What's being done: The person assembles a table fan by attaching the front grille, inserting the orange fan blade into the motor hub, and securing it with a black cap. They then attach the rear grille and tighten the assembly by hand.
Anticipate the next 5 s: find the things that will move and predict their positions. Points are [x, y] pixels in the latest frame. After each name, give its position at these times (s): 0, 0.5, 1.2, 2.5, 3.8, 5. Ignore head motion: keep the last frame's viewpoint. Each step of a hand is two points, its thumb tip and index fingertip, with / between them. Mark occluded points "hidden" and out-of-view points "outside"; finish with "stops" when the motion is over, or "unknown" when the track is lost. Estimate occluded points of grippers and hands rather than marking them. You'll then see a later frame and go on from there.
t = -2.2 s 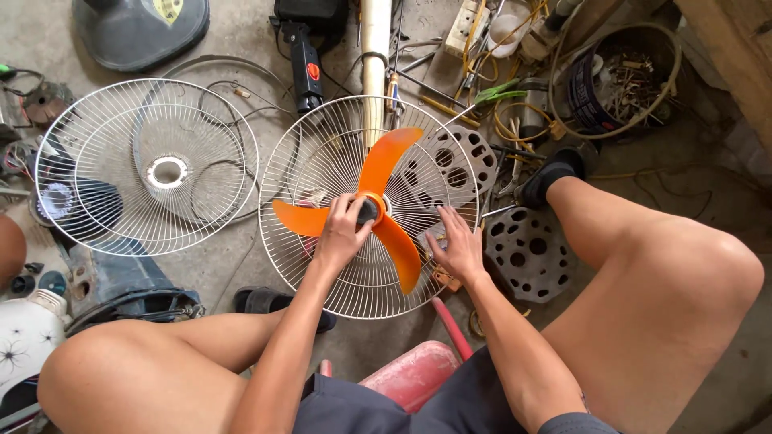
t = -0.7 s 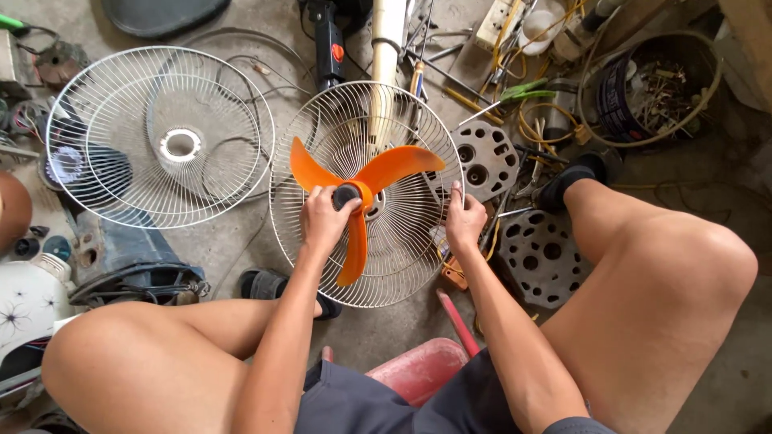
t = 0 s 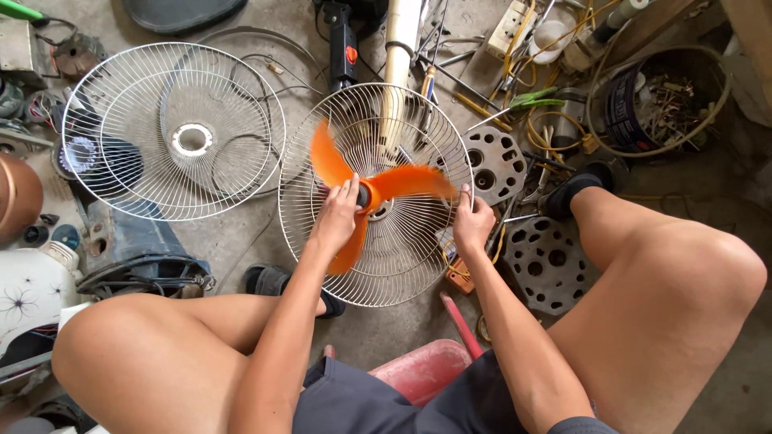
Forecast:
left hand: [350, 208]/[356, 173] [349, 207]/[357, 171] [361, 212]/[358, 181] [365, 209]/[347, 177] [371, 208]/[358, 182] [362, 217]/[349, 191]
right hand: [465, 186]/[463, 205] [424, 197]/[424, 177] [425, 194]/[422, 176] [429, 197]/[425, 178] stops

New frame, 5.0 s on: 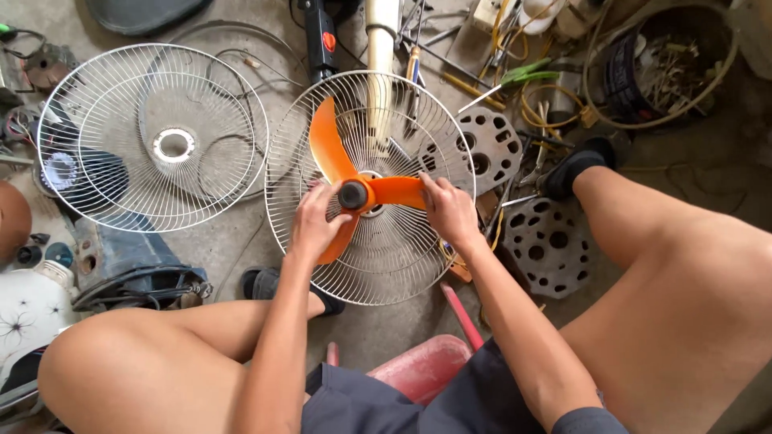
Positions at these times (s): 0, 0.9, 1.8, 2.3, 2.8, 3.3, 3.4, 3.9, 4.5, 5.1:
left hand: [354, 216]/[338, 189] [340, 196]/[324, 188] [336, 201]/[328, 184] [356, 193]/[341, 215] [366, 205]/[349, 184] [367, 191]/[340, 190] [367, 201]/[339, 192] [366, 211]/[356, 184] [375, 204]/[350, 190] [380, 199]/[353, 197]
right hand: [423, 191]/[421, 173] [424, 193]/[420, 174] [429, 193]/[423, 178] [428, 196]/[424, 179] [427, 195]/[423, 178] [428, 196]/[425, 179] [429, 198]/[426, 181] [433, 197]/[428, 178] [433, 202]/[428, 185] [437, 201]/[435, 183]

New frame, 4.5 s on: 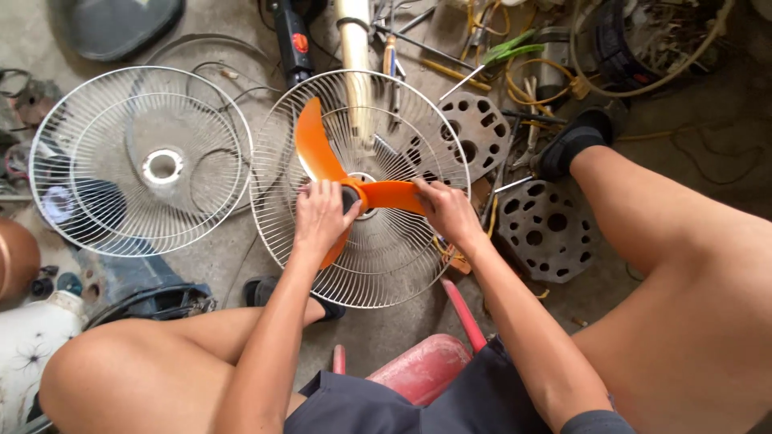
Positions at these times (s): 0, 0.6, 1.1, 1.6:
black fan blade cap: [349, 199] [353, 196] [345, 202] [330, 194]
orange three-blade fan propeller: [353, 198] [359, 195] [350, 201] [335, 192]
left hand: [361, 201]/[334, 189] [367, 195]/[339, 195] [343, 195]/[321, 198] [258, 204]/[246, 212]
right hand: [419, 193]/[413, 177] [423, 192]/[419, 174] [418, 203]/[418, 189] [444, 174]/[443, 181]

